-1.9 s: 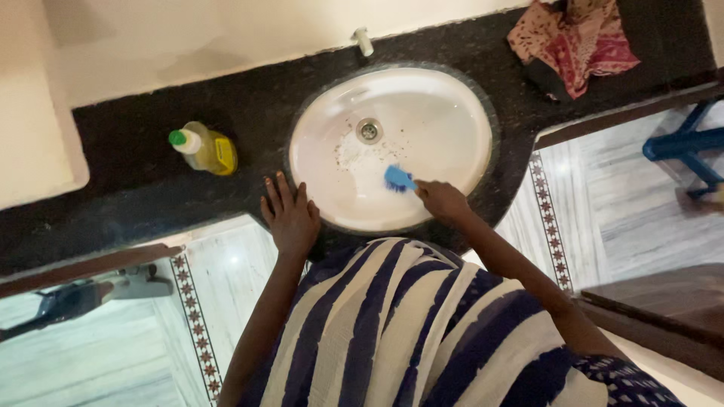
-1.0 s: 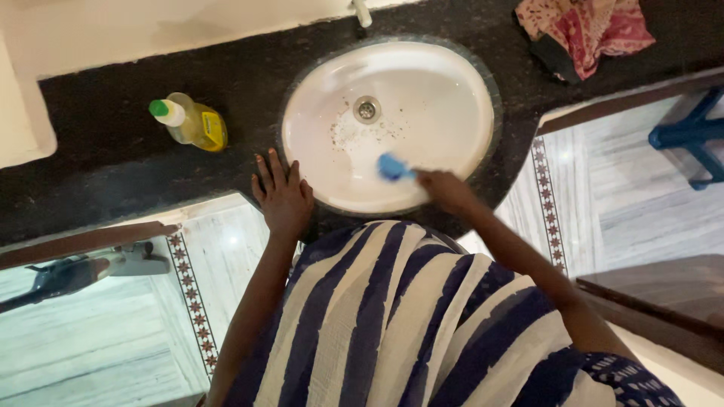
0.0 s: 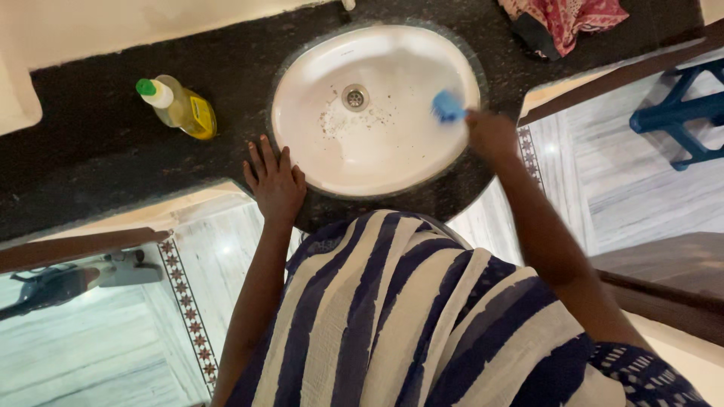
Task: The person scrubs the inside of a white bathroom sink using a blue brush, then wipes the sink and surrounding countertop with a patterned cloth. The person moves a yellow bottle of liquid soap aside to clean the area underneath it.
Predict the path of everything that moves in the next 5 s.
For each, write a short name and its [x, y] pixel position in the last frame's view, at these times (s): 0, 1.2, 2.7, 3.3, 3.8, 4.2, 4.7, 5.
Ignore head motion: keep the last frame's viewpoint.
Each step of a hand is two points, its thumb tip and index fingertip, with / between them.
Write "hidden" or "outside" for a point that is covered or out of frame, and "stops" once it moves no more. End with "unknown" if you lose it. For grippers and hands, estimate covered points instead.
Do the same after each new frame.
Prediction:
blue scrub brush: [450, 109] [435, 129] [457, 131] [461, 130] [454, 133] [447, 54] [455, 63] [393, 35]
left hand: [295, 169]/[285, 149] [316, 175]/[297, 158] [317, 183]/[293, 161] [305, 170]/[270, 157] [302, 166]/[268, 149] [302, 167]/[269, 150] [298, 175]/[270, 157] [299, 178]/[270, 160]
right hand: [467, 119]/[467, 114] [455, 149]/[453, 136] [481, 156]/[482, 147] [485, 148]/[482, 142] [470, 164]/[471, 146] [459, 83]/[460, 67] [471, 88]/[474, 74] [412, 59]/[412, 47]

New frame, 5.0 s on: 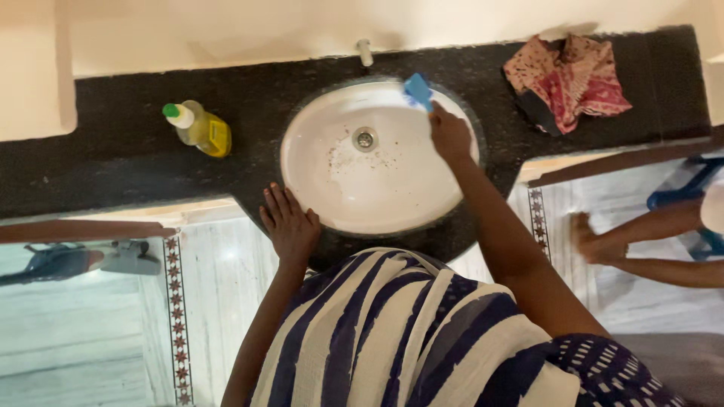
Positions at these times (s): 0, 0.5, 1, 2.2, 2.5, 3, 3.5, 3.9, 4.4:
blue scrub brush: [419, 92] [296, 150] [377, 205] [391, 178] [406, 147] [411, 176] [334, 200] [454, 144] [416, 196]
left hand: [308, 211]/[284, 189] [304, 205]/[276, 187] [305, 205]/[285, 188] [316, 218]/[305, 194] [332, 209]/[315, 182] [334, 200]/[316, 174] [332, 189]/[315, 162] [330, 190]/[314, 166] [327, 190]/[312, 168]
right hand: [432, 116]/[434, 104] [322, 171]/[314, 152] [397, 220]/[389, 205] [405, 188]/[406, 185] [420, 160]/[420, 160] [431, 187]/[427, 178] [359, 226]/[352, 208] [474, 160]/[473, 161] [438, 204]/[433, 198]

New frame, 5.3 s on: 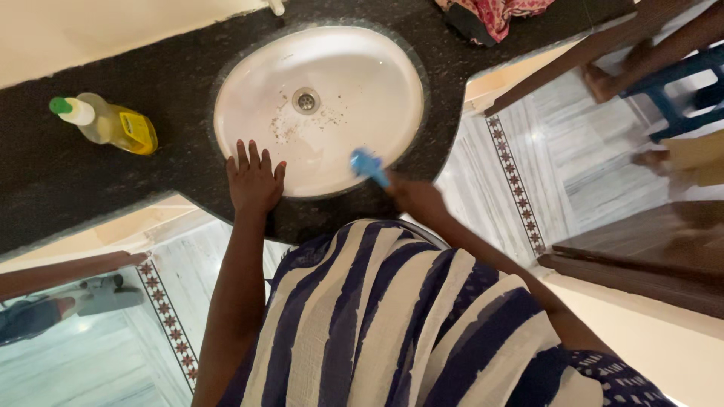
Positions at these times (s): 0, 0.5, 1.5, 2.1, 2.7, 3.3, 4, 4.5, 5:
blue scrub brush: [369, 166] [416, 131] [295, 195] [405, 113] [384, 45] [230, 115] [296, 52] [288, 198] [235, 158]
left hand: [283, 164]/[265, 150] [280, 168]/[260, 153] [240, 164]/[216, 151] [252, 158]/[225, 147] [252, 160]/[221, 150] [243, 168]/[209, 156] [232, 175]/[207, 160] [213, 182]/[193, 164] [218, 182]/[196, 164]
right hand: [393, 187]/[389, 170] [440, 148]/[439, 137] [332, 194]/[322, 187] [430, 135]/[430, 121] [401, 62]/[401, 53] [267, 138]/[254, 119] [318, 78]/[315, 67] [320, 197]/[310, 189] [262, 166]/[257, 159]

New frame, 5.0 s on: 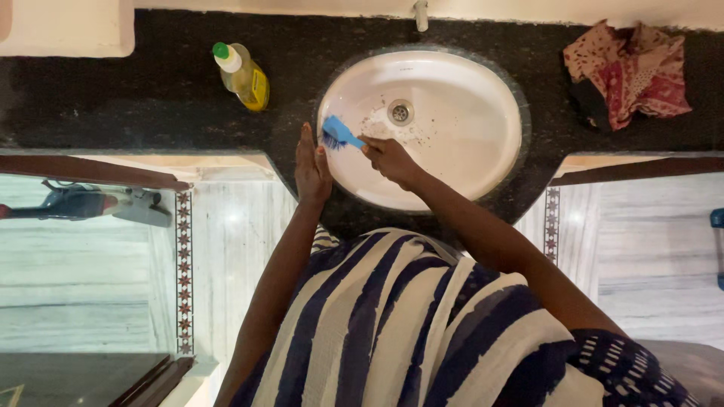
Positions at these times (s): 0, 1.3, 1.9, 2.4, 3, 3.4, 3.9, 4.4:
blue scrub brush: [339, 133] [346, 142] [428, 102] [376, 138] [355, 163] [448, 125] [435, 147] [430, 118]
left hand: [320, 148]/[306, 126] [326, 151]/[314, 128] [333, 152]/[321, 131] stops
right hand: [362, 150]/[356, 142] [373, 148]/[364, 148] [440, 119]/[438, 114] [393, 149]/[390, 145] [378, 181]/[376, 173] [459, 144]/[458, 133] [447, 162]/[446, 152] [443, 126]/[442, 121]

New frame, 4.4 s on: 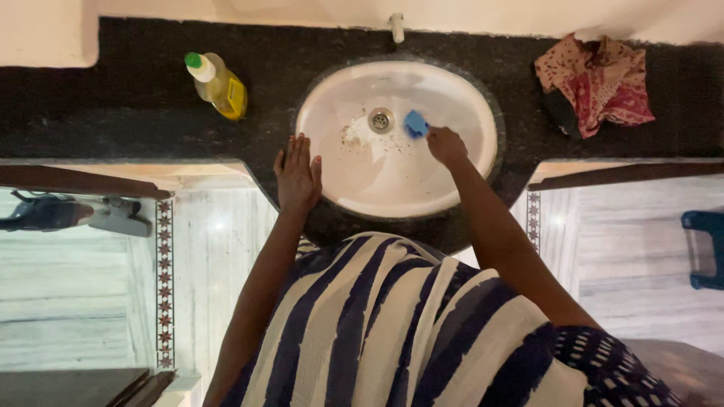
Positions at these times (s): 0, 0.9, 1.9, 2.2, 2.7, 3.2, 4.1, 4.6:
blue scrub brush: [416, 124] [422, 121] [434, 157] [364, 183] [400, 195] [490, 165] [491, 118] [407, 223]
left hand: [318, 159]/[306, 139] [321, 157]/[310, 141] [324, 155]/[314, 137] [323, 155]/[315, 137] [326, 153]/[315, 138] [327, 155]/[316, 140] [331, 167]/[321, 147] [301, 185]/[283, 165]
right hand: [429, 133]/[428, 128] [432, 138]/[431, 129] [445, 180]/[443, 177] [384, 215]/[379, 196] [417, 218]/[416, 203] [510, 191]/[509, 182] [491, 146]/[497, 131] [426, 247]/[421, 227]

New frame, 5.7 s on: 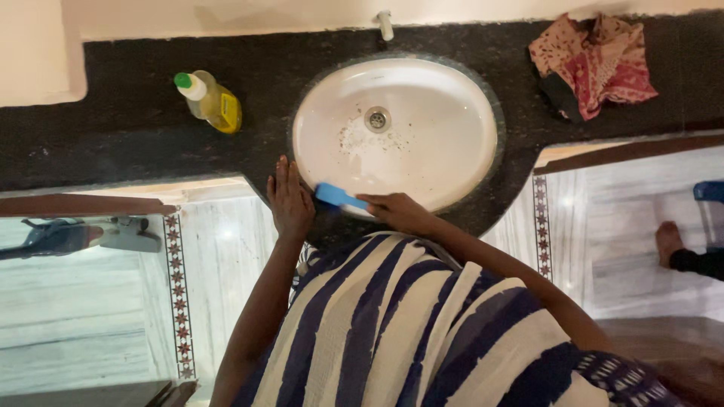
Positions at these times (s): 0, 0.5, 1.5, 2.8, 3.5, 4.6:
blue scrub brush: [337, 197] [384, 79] [475, 161] [361, 120] [403, 120] [367, 134]
left hand: [299, 188]/[291, 163] [299, 188]/[291, 164] [409, 209]/[406, 199] [355, 130]/[348, 133] [399, 140]/[395, 140] [374, 150]/[372, 149]
right hand: [368, 208]/[358, 196] [410, 109]/[401, 88] [483, 189]/[484, 178] [476, 200]/[476, 188] [480, 198]/[481, 188] [494, 165]/[501, 148]

